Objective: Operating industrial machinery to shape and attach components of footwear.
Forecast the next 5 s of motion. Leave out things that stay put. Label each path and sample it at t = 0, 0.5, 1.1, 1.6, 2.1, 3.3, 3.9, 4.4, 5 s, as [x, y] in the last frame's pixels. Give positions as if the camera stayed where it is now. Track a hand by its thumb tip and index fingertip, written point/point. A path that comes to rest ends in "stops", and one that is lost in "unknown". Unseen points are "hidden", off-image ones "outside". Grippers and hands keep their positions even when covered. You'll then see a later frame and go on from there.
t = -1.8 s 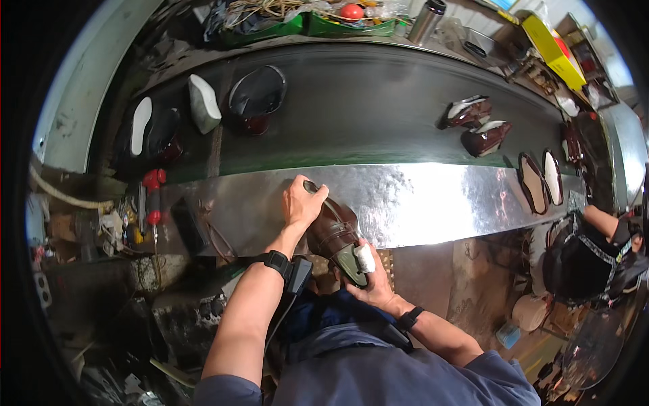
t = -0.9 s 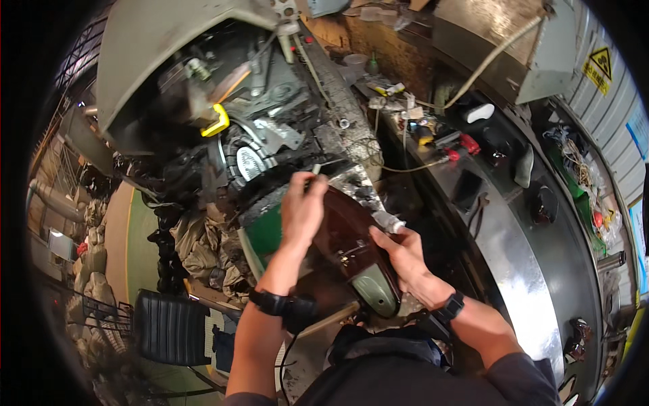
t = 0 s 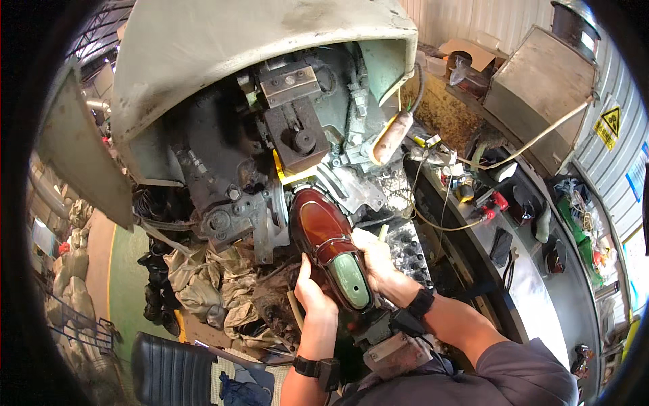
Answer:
left hand: [302, 256]/[315, 250] [304, 253]/[314, 244] [305, 256]/[316, 253] [302, 255]/[316, 247] [285, 277]/[292, 277] [306, 256]/[322, 244] [304, 247]/[322, 235] [312, 257]/[321, 251] [323, 260]/[311, 248]
right hand: [355, 237]/[352, 232] [353, 236]/[348, 231] [351, 234]/[348, 229] [349, 231]/[346, 230] [373, 239]/[370, 239] [351, 231]/[328, 239] [352, 236]/[331, 238] [402, 244]/[399, 247] [493, 296]/[489, 296]

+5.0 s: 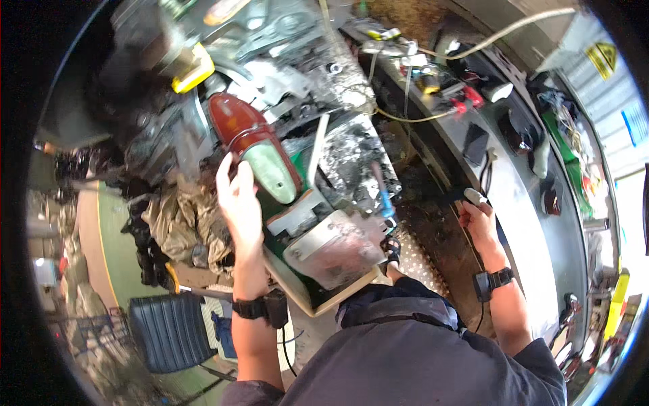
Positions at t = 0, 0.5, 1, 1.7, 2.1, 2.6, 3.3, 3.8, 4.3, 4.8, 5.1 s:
burgundy leather shoe upper: [552, 197] [552, 197] [553, 200] [538, 262] [548, 267] [575, 241] [584, 227] [536, 233] [521, 226] [512, 234] [511, 227]
green shoe last: [540, 157] [540, 157] [540, 157] [537, 159] [542, 193] [564, 235] [564, 235] [564, 235] [537, 243] stops
left hand: [242, 167]/[234, 158] [494, 229]/[498, 201] [487, 211]/[490, 196] [536, 184]/[531, 157] [525, 198]/[537, 196] [572, 244]/[566, 253] [593, 210]/[584, 224] [536, 192]/[538, 220] [526, 201]/[520, 196] [519, 219]/[513, 203] [516, 204]/[509, 198]
right hand: [464, 201]/[461, 200] [488, 185]/[458, 188] [554, 206]/[544, 215] [532, 296]/[526, 291] [546, 300]/[541, 288] [569, 257]/[567, 250] [582, 242]/[581, 238] [520, 274]/[525, 264] [498, 253]/[526, 254] [496, 261]/[513, 255] [503, 262]/[517, 252]

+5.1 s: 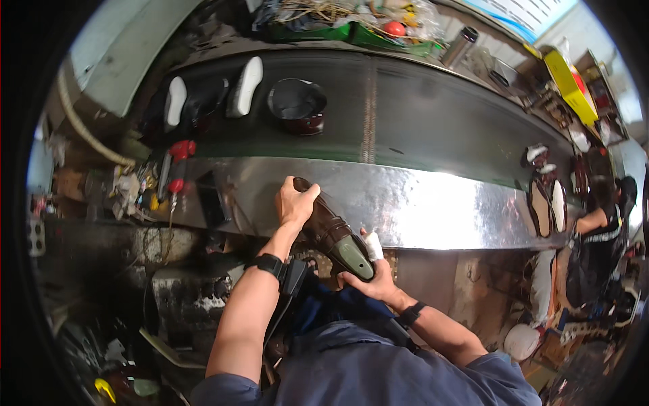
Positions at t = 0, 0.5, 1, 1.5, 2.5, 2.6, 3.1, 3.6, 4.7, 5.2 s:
burgundy leather shoe upper: [327, 225] [226, 309] [169, 391] [152, 394] [145, 372] stops
green shoe last: [351, 254] [253, 369] outside outside [161, 393] stops
left hand: [315, 186]/[304, 186] [186, 272]/[175, 270] [136, 374]/[130, 393] [175, 405]/[167, 394] [158, 385]/[156, 376] [159, 385]/[156, 375] [158, 385]/[157, 375] [159, 385]/[154, 372] [240, 392]/[251, 378] outside/[184, 400]
right hand: [349, 273]/[365, 235] [238, 291]/[237, 276] [171, 381]/[168, 371] [147, 384]/[147, 377] [140, 362]/[141, 355] [141, 364]/[142, 357] [138, 362]/[140, 353] [138, 366]/[139, 364] [166, 282]/[174, 275] [146, 344]/[155, 340]

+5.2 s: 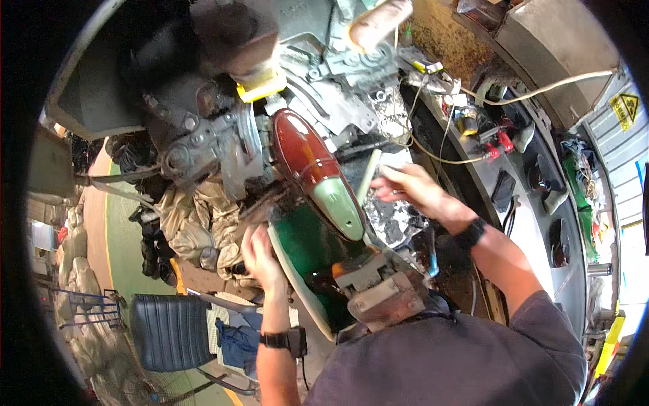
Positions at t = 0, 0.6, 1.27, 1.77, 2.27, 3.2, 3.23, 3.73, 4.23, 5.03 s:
burgundy loafer on green last: hidden hidden hidden [268, 333] [454, 292] [551, 274] [550, 275] [571, 321] [575, 341] [575, 341]
burgundy leather shoe upper: [308, 162] [309, 160] [320, 189] stops
green shoe last: [339, 206] [340, 206] [348, 244] stops
burgundy leather shoe upper: [559, 243] [559, 243] [559, 243] [559, 243] [559, 243] [559, 243] [559, 243] [559, 243] [596, 267] [536, 309]
green shoe last: [555, 201] [555, 201] [555, 201] [555, 201] [555, 201] [555, 201] [555, 201] [555, 201] [555, 201] [595, 252]
left hand: [252, 237]/[250, 227] [284, 185]/[307, 173] [323, 281]/[320, 273] [211, 316]/[207, 295] [373, 179]/[388, 180] [541, 231]/[536, 236] [539, 232]/[534, 236] [527, 253]/[521, 252] [514, 240]/[515, 233] [545, 243]/[555, 232]
right hand: [384, 167]/[377, 175] [338, 165]/[319, 173] [376, 180]/[369, 184] [392, 294]/[376, 259] [448, 358]/[492, 270] [553, 294]/[555, 288] [551, 294]/[552, 288] [568, 341]/[564, 340] [560, 284]/[556, 289] [537, 336]/[533, 332]

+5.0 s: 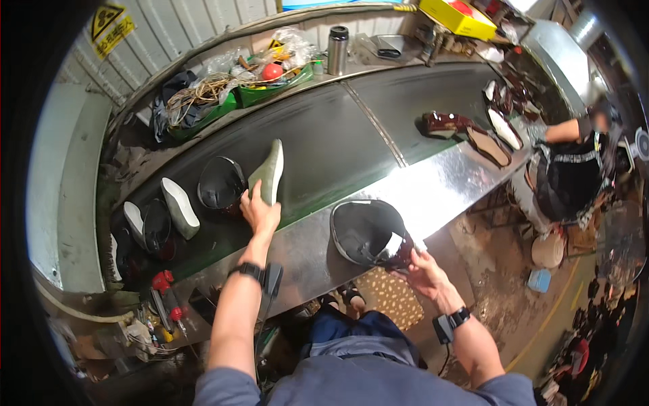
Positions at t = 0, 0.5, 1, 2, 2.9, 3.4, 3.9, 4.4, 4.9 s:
burgundy leather shoe upper: [370, 233] [373, 228] [323, 259] [327, 269] outside outside outside outside outside
green shoe last: [267, 175] [326, 261] [357, 284] [356, 290] outside outside outside outside outside
left hand: [275, 206]/[259, 182] [363, 293]/[372, 286] [297, 236]/[299, 238] [300, 240]/[290, 241] outside outside outside outside outside
right hand: [412, 253]/[405, 244] [420, 232]/[400, 232] [371, 311]/[362, 301] [359, 305]/[358, 269] outside outside outside outside outside

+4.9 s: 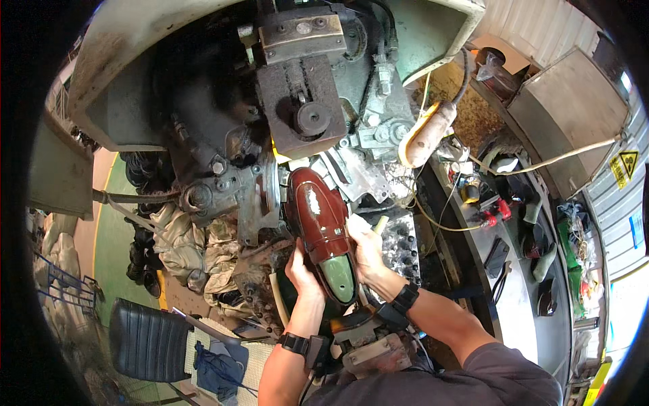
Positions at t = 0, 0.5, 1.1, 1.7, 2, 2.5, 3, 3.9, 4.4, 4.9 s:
green shoe last: [338, 277] [339, 278] [338, 277] [342, 279] [339, 276] [338, 277] [337, 279] [339, 269] [346, 263] [346, 263]
left hand: [296, 242]/[308, 235] [296, 242]/[309, 234] [298, 238]/[311, 232] [296, 245]/[310, 238] [296, 243]/[311, 238] [297, 240]/[309, 236] [295, 240]/[312, 231] [297, 244]/[325, 232] [298, 237]/[323, 229] [355, 313]/[351, 302]
right hand: [348, 227]/[343, 219] [351, 222]/[345, 217] [351, 223]/[344, 215] [351, 225]/[348, 223] [350, 224]/[346, 220] [349, 221]/[346, 217] [348, 222]/[339, 219] [352, 228]/[325, 239] [376, 223]/[357, 238] [384, 239]/[376, 239]

